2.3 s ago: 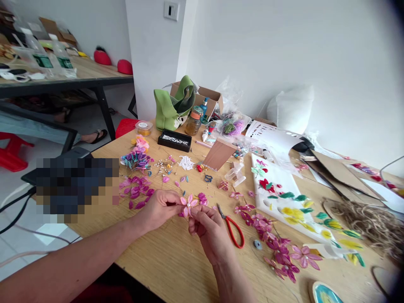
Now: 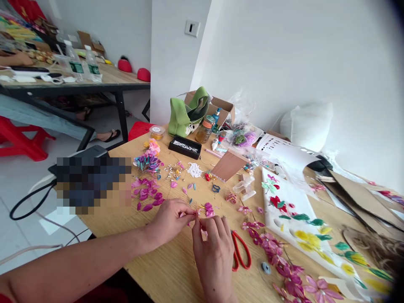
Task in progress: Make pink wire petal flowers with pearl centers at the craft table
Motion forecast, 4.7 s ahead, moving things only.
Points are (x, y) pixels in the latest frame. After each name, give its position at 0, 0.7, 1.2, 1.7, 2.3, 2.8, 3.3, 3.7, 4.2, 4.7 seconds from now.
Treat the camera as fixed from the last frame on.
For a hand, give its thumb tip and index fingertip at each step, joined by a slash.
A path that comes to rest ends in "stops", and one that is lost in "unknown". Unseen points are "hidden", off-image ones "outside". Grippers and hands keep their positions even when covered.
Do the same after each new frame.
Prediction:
pink wire petal flower with pearl center: (196, 213) (197, 213) (196, 214) (192, 234) (192, 230) (192, 230) (193, 229) (192, 236) (194, 229) (194, 217)
left hand: (196, 214)/(197, 223) (195, 215)/(198, 220) (196, 215)/(198, 222) (190, 233)/(188, 240) (191, 228)/(191, 239) (192, 228)/(188, 241) (195, 226)/(183, 240) (193, 233)/(189, 247) (196, 229)/(191, 245) (194, 218)/(189, 228)
right hand: (200, 220)/(198, 233) (200, 220)/(199, 234) (201, 220)/(201, 230) (215, 216)/(204, 228) (195, 231)/(193, 251) (195, 231)/(193, 249) (201, 228)/(194, 248) (199, 229)/(199, 247) (199, 223)/(201, 245) (201, 232)/(205, 224)

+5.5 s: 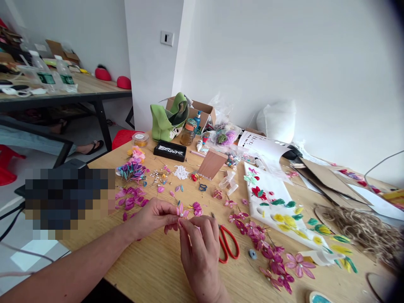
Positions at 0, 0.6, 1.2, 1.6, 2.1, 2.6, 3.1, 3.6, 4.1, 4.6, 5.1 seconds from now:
pink wire petal flower with pearl center: (181, 214) (179, 213) (179, 221) (179, 220) (178, 232) (178, 230) (178, 239) (176, 242) (174, 256) (171, 243) (174, 236)
left hand: (183, 219)/(179, 228) (179, 215)/(177, 226) (179, 222)/(177, 235) (180, 221)/(179, 234) (180, 234)/(178, 246) (180, 231)/(183, 245) (178, 240)/(175, 252) (176, 242)/(173, 255) (175, 256)/(169, 268) (173, 243)/(162, 251) (176, 235)/(173, 245)
right hand: (185, 226)/(180, 223) (179, 230)/(182, 220) (184, 221)/(178, 243) (184, 220)/(178, 243) (181, 225)/(183, 246) (183, 223)/(185, 247) (185, 222)/(183, 237) (182, 227)/(181, 238) (172, 242)/(173, 249) (198, 213)/(184, 240) (178, 228)/(174, 254)

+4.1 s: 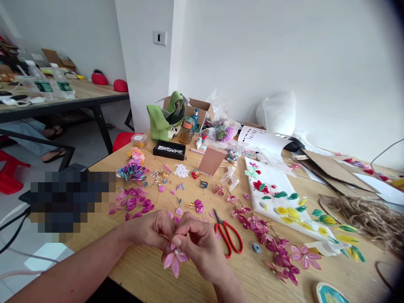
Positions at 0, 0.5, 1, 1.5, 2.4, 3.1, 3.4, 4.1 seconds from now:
pink wire petal flower with pearl center: (175, 252) (171, 240) (175, 233) (178, 219) (180, 212) (179, 209) (180, 215) (180, 223)
left hand: (176, 252)/(171, 264) (173, 240)/(163, 248) (176, 232)/(174, 242) (178, 219)/(178, 231) (180, 213)/(182, 224) (179, 211)/(180, 222) (181, 215)/(181, 229) (180, 224)/(183, 237)
right hand: (172, 239)/(174, 246) (198, 209)/(185, 237) (178, 225)/(175, 251) (182, 220)/(172, 237) (183, 219)/(174, 229) (193, 213)/(179, 234) (188, 214)/(182, 231) (200, 211)/(189, 236)

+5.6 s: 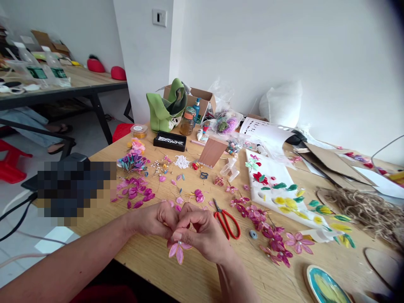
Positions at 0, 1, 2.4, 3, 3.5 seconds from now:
pink wire petal flower with pearl center: (179, 245) (175, 197) (182, 204) (183, 207) (180, 201)
left hand: (185, 240)/(180, 255) (174, 199)/(175, 210) (182, 206)/(188, 211) (183, 207)/(186, 216) (182, 200)/(185, 213)
right hand: (174, 231)/(173, 238) (196, 208)/(175, 224) (187, 202)/(188, 219) (186, 202)/(187, 218) (199, 197)/(188, 213)

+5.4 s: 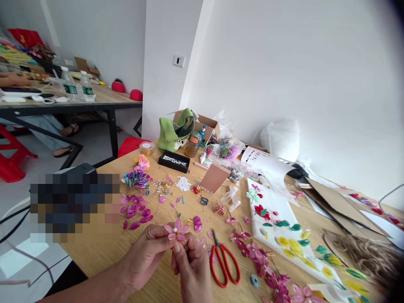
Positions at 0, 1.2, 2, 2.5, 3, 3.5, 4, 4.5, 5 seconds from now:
pink wire petal flower with pearl center: (175, 231) (177, 229) (174, 239) (174, 247) (177, 258) (178, 262) (177, 260) (178, 262) (179, 264)
right hand: (175, 241)/(171, 251) (178, 243)/(169, 241) (181, 252)/(179, 259) (199, 240)/(186, 242) (178, 252)/(183, 259) (175, 260)/(182, 263) (182, 250)/(182, 259) (175, 254)/(181, 258) (179, 254)/(181, 260)

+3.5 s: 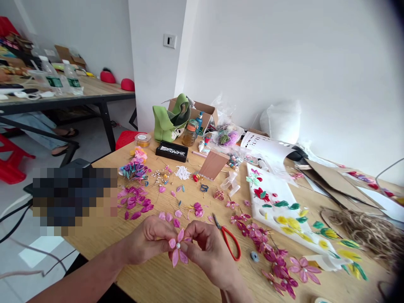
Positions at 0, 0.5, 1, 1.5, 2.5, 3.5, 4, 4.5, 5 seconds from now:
pink wire petal flower with pearl center: (178, 246) (177, 245) (179, 246) (180, 248) (178, 239) (173, 241) (173, 242) (171, 221) (158, 204)
left hand: (180, 245)/(187, 263) (178, 245)/(184, 263) (180, 247)/(184, 263) (179, 246)/(184, 265) (182, 239)/(177, 259) (170, 245)/(168, 261) (172, 244)/(170, 260) (170, 228)/(168, 235) (161, 212)/(157, 217)
right hand: (175, 245)/(182, 247) (181, 235)/(182, 243) (175, 239)/(182, 242) (179, 239)/(182, 244) (182, 238)/(183, 247) (185, 233)/(185, 244) (182, 249)/(182, 242) (221, 247)/(211, 224) outside

